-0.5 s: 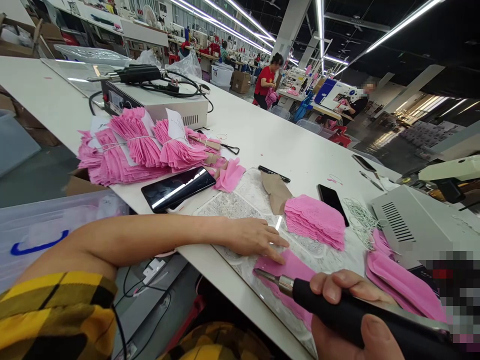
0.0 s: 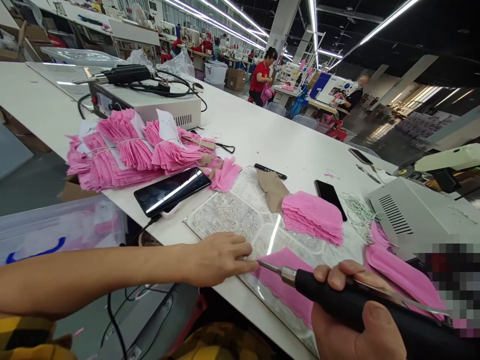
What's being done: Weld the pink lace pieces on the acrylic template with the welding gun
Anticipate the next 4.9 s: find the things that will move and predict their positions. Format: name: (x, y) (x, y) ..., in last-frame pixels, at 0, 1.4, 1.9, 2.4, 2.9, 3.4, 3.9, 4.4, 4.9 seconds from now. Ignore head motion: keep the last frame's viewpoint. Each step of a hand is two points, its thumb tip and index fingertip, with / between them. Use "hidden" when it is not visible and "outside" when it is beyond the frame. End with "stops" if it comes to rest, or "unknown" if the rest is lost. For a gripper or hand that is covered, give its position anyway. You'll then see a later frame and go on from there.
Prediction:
black handheld welding gun: (371, 310) outside (453, 290) (437, 283) (450, 287) (422, 281) (412, 279) (411, 282) (476, 292)
left hand: (239, 266)/(256, 268) (275, 272)/(295, 271) (278, 279)/(290, 272) (278, 279)/(290, 271) (274, 280)/(285, 272) (254, 279)/(269, 273) (254, 279)/(268, 275) (249, 283)/(263, 277) (243, 278)/(266, 276)
right hand: (367, 296)/(359, 281) (443, 270)/(438, 263) (402, 258)/(397, 255) (389, 253)/(386, 249) (401, 256)/(397, 252) (380, 254)/(377, 251) (372, 252)/(368, 250) (372, 255)/(367, 252) (419, 258)/(413, 258)

